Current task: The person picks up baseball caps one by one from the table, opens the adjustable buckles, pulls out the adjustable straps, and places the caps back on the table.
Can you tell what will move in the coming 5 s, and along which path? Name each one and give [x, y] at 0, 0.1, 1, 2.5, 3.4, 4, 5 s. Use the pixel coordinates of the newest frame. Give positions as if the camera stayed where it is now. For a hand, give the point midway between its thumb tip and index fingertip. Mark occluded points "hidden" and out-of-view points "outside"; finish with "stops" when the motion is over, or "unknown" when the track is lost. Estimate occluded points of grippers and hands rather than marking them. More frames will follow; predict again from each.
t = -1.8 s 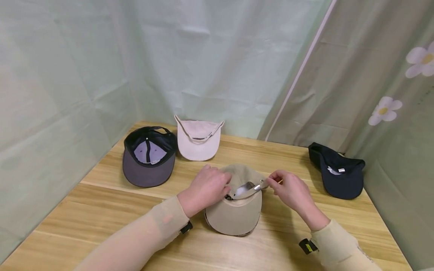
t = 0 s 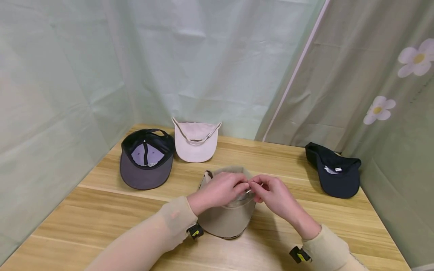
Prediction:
left hand: [241, 188] [239, 187] [236, 183] [226, 182] [229, 180] [232, 177] [236, 181]
right hand: [242, 187] [243, 186] [249, 187] [257, 185] [251, 186] [246, 185] [247, 182]

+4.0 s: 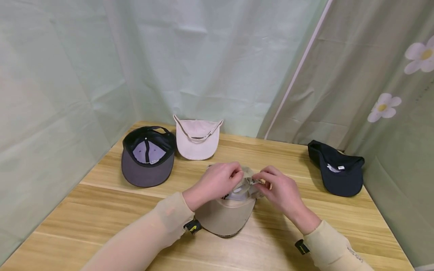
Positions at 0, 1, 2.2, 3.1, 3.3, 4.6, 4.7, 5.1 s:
left hand: [234, 176] [238, 179] [238, 183] [231, 186] [230, 185] [207, 180] [205, 180] [202, 184]
right hand: [248, 184] [248, 180] [248, 180] [252, 178] [254, 177] [249, 190] [248, 191] [248, 194]

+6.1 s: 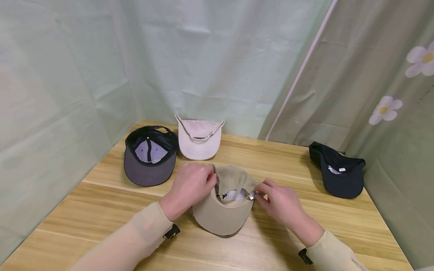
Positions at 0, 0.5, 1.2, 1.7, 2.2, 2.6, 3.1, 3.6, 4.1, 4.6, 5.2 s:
khaki baseball cap: [224, 200] [224, 200] [224, 200] [225, 198] [233, 193] [239, 187] [250, 180] [260, 173] [267, 167] [279, 166] [296, 158]
left hand: [204, 178] [196, 177] [191, 180] [192, 180] [197, 181] [201, 182] [203, 179] [205, 178] [207, 178] [214, 168] [215, 162]
right hand: [249, 195] [253, 205] [245, 218] [242, 216] [249, 205] [256, 196] [266, 188] [275, 180] [283, 172] [296, 168] [314, 162]

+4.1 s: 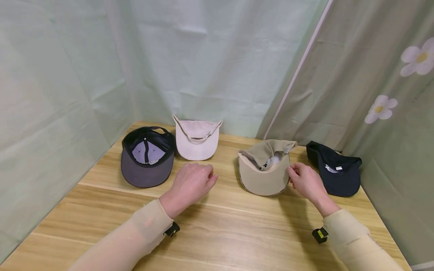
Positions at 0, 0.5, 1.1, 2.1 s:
khaki baseball cap: [265, 167] [277, 166] [294, 158] [337, 150]
left hand: [205, 178] [212, 168] [213, 162] [203, 160]
right hand: [281, 172] [293, 168] [312, 161] [358, 156]

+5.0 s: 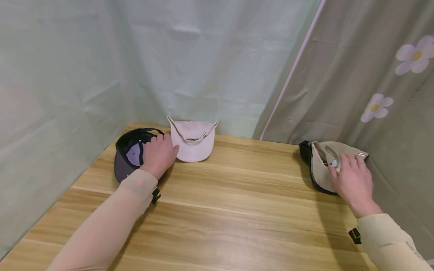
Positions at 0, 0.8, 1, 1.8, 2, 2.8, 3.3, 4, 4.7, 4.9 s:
white baseball cap: [193, 140] [193, 140] [193, 140] [196, 141] [198, 144] [207, 150] [214, 156] [225, 164] [230, 169] [230, 171]
left hand: [163, 143] [163, 144] [163, 144] [167, 145] [168, 149] [175, 156] [182, 162] [192, 171] [196, 177] [197, 179]
right hand: [330, 161] [297, 158] [291, 159] [272, 160] [265, 161] [256, 166] [247, 169] [240, 174] [243, 180] [244, 181]

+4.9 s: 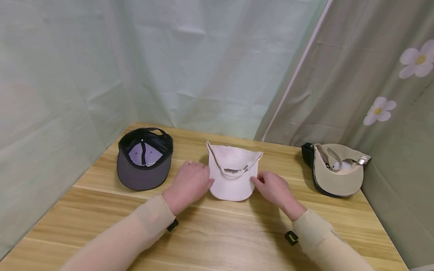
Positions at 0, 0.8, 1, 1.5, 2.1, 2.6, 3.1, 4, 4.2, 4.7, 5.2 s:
white baseball cap: [233, 172] [234, 179] [235, 181] [237, 186] [238, 189] [237, 192] stops
left hand: [200, 180] [199, 189] [200, 188] [213, 191] [228, 196] [234, 197] [237, 197] [234, 187] stops
right hand: [247, 183] [251, 190] [253, 192] [256, 196] [257, 201] [256, 205] [256, 208] [255, 184] [252, 182] stops

